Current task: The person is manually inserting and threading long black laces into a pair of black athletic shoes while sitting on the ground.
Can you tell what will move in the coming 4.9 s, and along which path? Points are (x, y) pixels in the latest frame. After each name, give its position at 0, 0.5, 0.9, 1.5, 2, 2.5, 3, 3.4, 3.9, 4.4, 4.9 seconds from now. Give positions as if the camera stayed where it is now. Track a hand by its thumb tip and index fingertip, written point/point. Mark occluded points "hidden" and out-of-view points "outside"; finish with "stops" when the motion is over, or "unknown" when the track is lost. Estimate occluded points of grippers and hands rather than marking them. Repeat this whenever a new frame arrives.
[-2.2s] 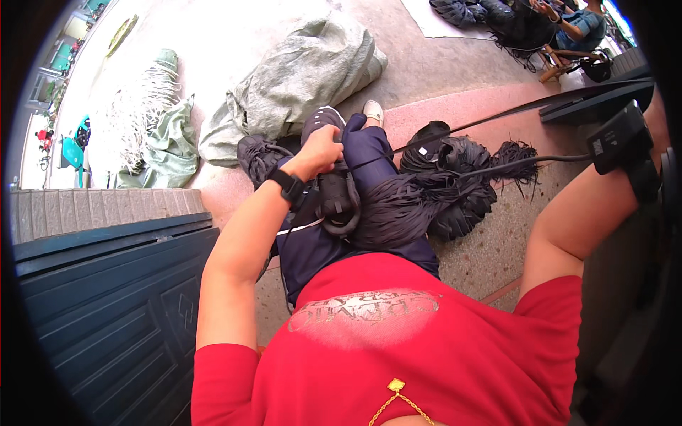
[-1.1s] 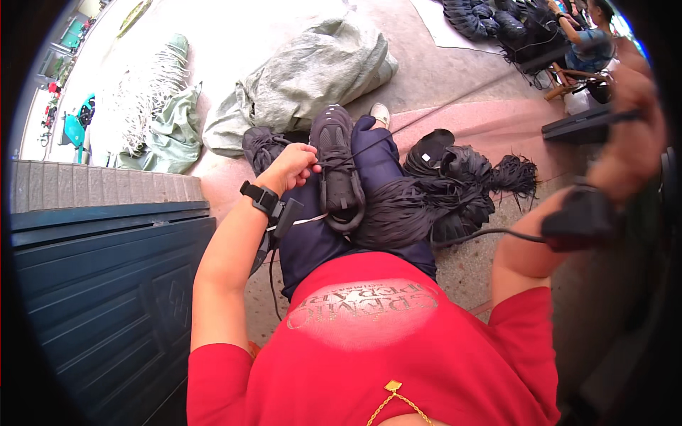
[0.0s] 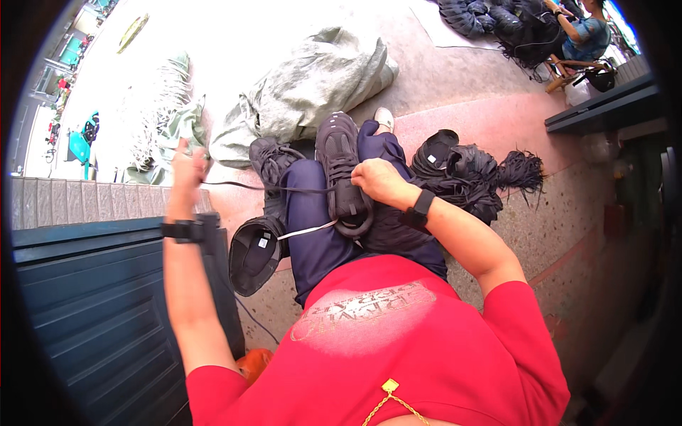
black athletic shoe upper: (343, 174) (330, 163) (336, 166) (335, 161) (340, 169) (339, 174) (340, 173) (344, 181) (342, 173) stops
long black shoelace: (328, 186) (332, 172) (342, 172) (338, 161) (350, 169) (342, 170) (340, 167) (339, 171) (342, 166) (344, 176) (342, 179)
left hand: (198, 152)/(190, 141) (327, 185)/(323, 184) (339, 190)/(341, 188) (340, 183)/(337, 178) (347, 175)/(345, 179) (335, 186)/(334, 186) (334, 178)/(332, 182) (345, 184)/(343, 185) (343, 179)/(340, 183) (159, 175)/(159, 177) (263, 175)/(266, 173)
right hand: (353, 184)/(354, 179) (345, 178)/(350, 181) (355, 186)/(354, 183) (351, 179)/(347, 172) (352, 179)/(350, 178) (353, 161)/(351, 165) (348, 167)/(346, 169) (334, 150)/(327, 124) (355, 183)/(349, 160) (533, 158)/(531, 155) (395, 172)/(392, 173)

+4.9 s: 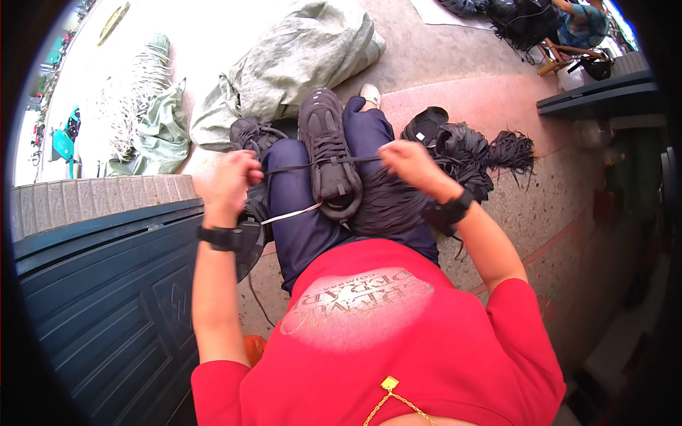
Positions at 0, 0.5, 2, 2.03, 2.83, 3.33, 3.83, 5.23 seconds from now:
long black shoelace: (330, 159) (324, 154) (316, 156) (316, 156) (338, 151) (337, 141) (325, 154) (333, 153)
left hand: (247, 156)/(250, 154) (307, 164)/(303, 157) (300, 164)/(298, 158) (300, 164)/(297, 159) (332, 160)/(332, 154) (334, 152)/(333, 151) (310, 158)/(305, 163) (329, 164)/(323, 159)
right hand: (387, 152)/(383, 152) (343, 155)/(336, 150) (338, 158)/(331, 148) (338, 160)/(332, 152) (351, 153)/(347, 140) (339, 145)/(337, 135) (337, 153)/(333, 143) (344, 158)/(351, 153)

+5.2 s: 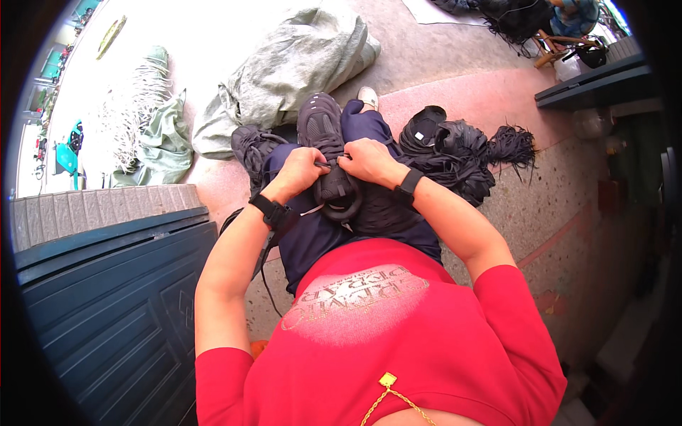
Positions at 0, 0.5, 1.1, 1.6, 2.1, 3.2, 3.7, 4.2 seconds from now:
long black shoelace: (330, 157) (328, 156) (328, 156) (331, 157) (325, 162) (329, 157) (345, 165) (326, 147)
left hand: (327, 167)/(321, 163) (323, 170)/(320, 169) (307, 163)/(303, 166) (254, 146)/(260, 152) (139, 165)/(145, 165) (321, 179)/(313, 170) (352, 152)/(354, 131) (329, 113)/(323, 105)
right hand: (341, 160)/(349, 155) (339, 159)/(349, 155) (353, 156)/(365, 152) (368, 155)/(369, 158) (358, 163)/(357, 163) (349, 174)/(359, 167) (352, 173)/(354, 167) (346, 156)/(343, 154)

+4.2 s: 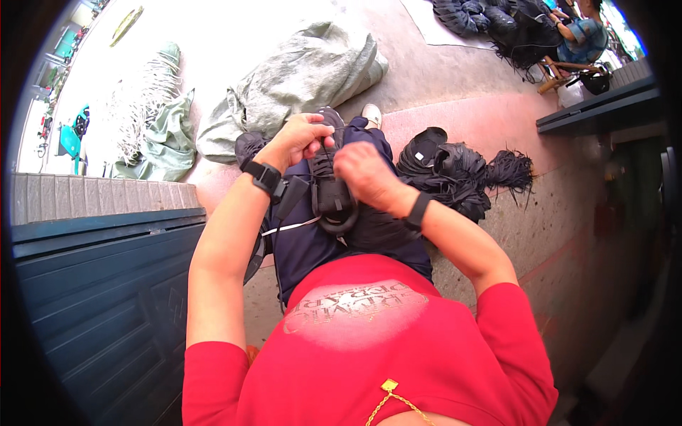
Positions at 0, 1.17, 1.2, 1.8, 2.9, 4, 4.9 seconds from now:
long black shoelace: (325, 162) (322, 166) (321, 168) (365, 136) (328, 174) (329, 170) (336, 173)
left hand: (330, 129)/(325, 120) (298, 180)/(295, 180) (295, 178)/(292, 178) (351, 186)/(361, 175) (301, 192)/(301, 187) (309, 191)/(309, 191) (332, 178)/(327, 175)
right hand: (343, 172)/(341, 169) (323, 191)/(324, 185) (323, 191)/(326, 186) unknown

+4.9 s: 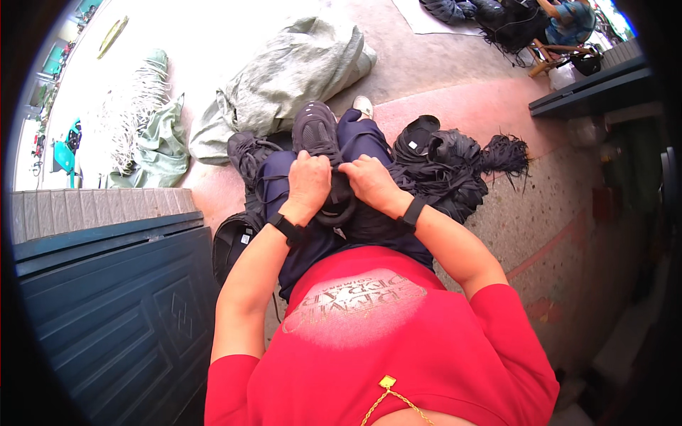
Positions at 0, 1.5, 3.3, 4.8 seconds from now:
long black shoelace: (332, 165) (347, 178) (320, 168) (322, 168)
left hand: (329, 170)/(324, 168) (347, 170)/(340, 164) (291, 177)/(290, 172) (302, 192)/(305, 192)
right hand: (350, 179)/(345, 173) (353, 183)/(359, 180) (347, 134)/(363, 149) (352, 178)/(355, 179)

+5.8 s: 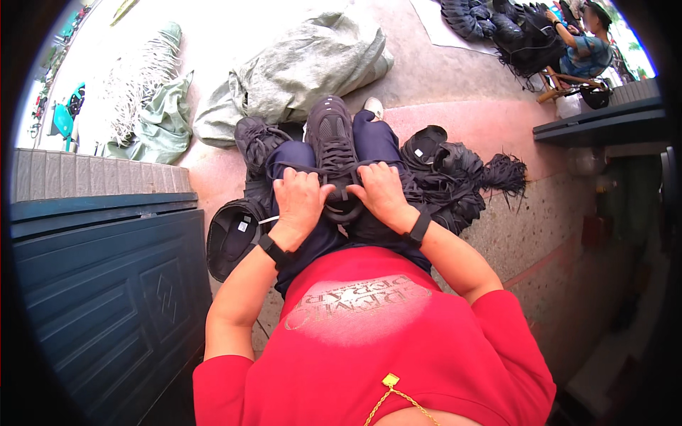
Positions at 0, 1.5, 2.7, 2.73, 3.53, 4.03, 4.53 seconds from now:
black athletic shoe upper: (234, 237) (237, 238) (233, 175) (233, 178) (254, 165) (284, 175) (345, 166)
white string: (269, 219) (269, 219) (269, 219) (268, 219) (262, 212) (259, 208) hidden
left hand: (323, 185)/(315, 182) (223, 266)/(220, 270) (218, 190)/(220, 172) (211, 187)/(217, 172) (242, 208)/(245, 201) (234, 194)/(234, 199) (320, 186)/(304, 184)
right hand: (359, 183)/(363, 178) (388, 205)/(387, 201) (258, 229)/(268, 218) (256, 224)/(267, 217) (267, 200)/(289, 202) (336, 171)/(349, 185) (374, 171)/(384, 161)

